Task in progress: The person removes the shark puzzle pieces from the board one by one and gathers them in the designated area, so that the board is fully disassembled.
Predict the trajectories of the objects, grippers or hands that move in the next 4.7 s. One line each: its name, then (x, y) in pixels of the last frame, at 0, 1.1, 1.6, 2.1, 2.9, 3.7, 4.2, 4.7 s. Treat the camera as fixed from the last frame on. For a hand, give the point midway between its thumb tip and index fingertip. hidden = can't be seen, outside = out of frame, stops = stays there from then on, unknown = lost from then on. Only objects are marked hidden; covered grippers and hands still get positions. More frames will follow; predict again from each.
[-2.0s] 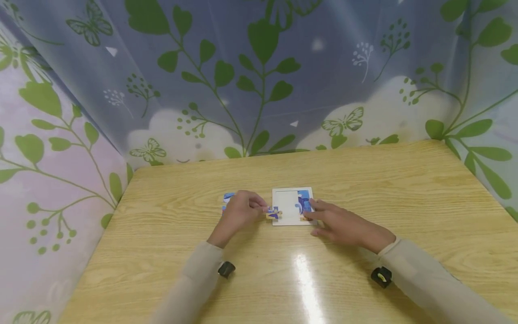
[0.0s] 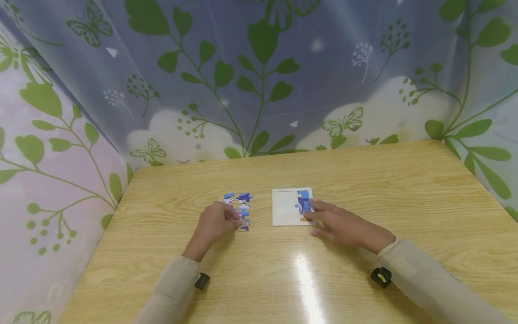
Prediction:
light blue corner puzzle piece: (303, 194) (303, 194) (303, 194) (303, 194) (296, 195) (268, 195) (260, 197) (262, 199)
left hand: (242, 219) (282, 201) (296, 198) (298, 198) (291, 196) (265, 196) (257, 198) (257, 198)

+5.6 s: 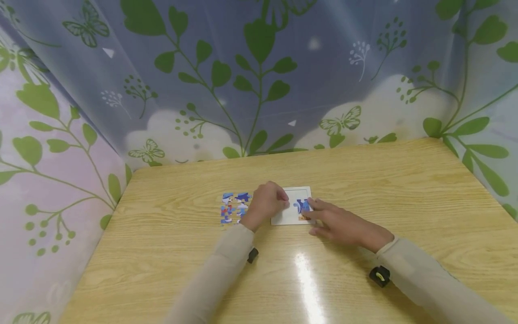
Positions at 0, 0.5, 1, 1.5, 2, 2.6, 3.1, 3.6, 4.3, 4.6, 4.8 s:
blue and white edge puzzle piece: (303, 204) (303, 204) (302, 204) (289, 200) (271, 202) (258, 208) stops
left hand: (287, 200) (294, 203) (294, 202) (281, 201) (264, 202) (252, 206) (252, 209) (262, 207) (295, 209) stops

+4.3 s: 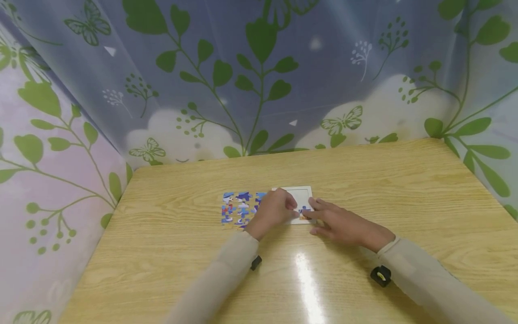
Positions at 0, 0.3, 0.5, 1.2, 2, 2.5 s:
orange and blue corner puzzle piece: (304, 214) (304, 214) (304, 214) (303, 214) (293, 211) (268, 216)
left hand: (295, 209) (299, 211) (299, 211) (297, 209) (286, 205) (265, 211)

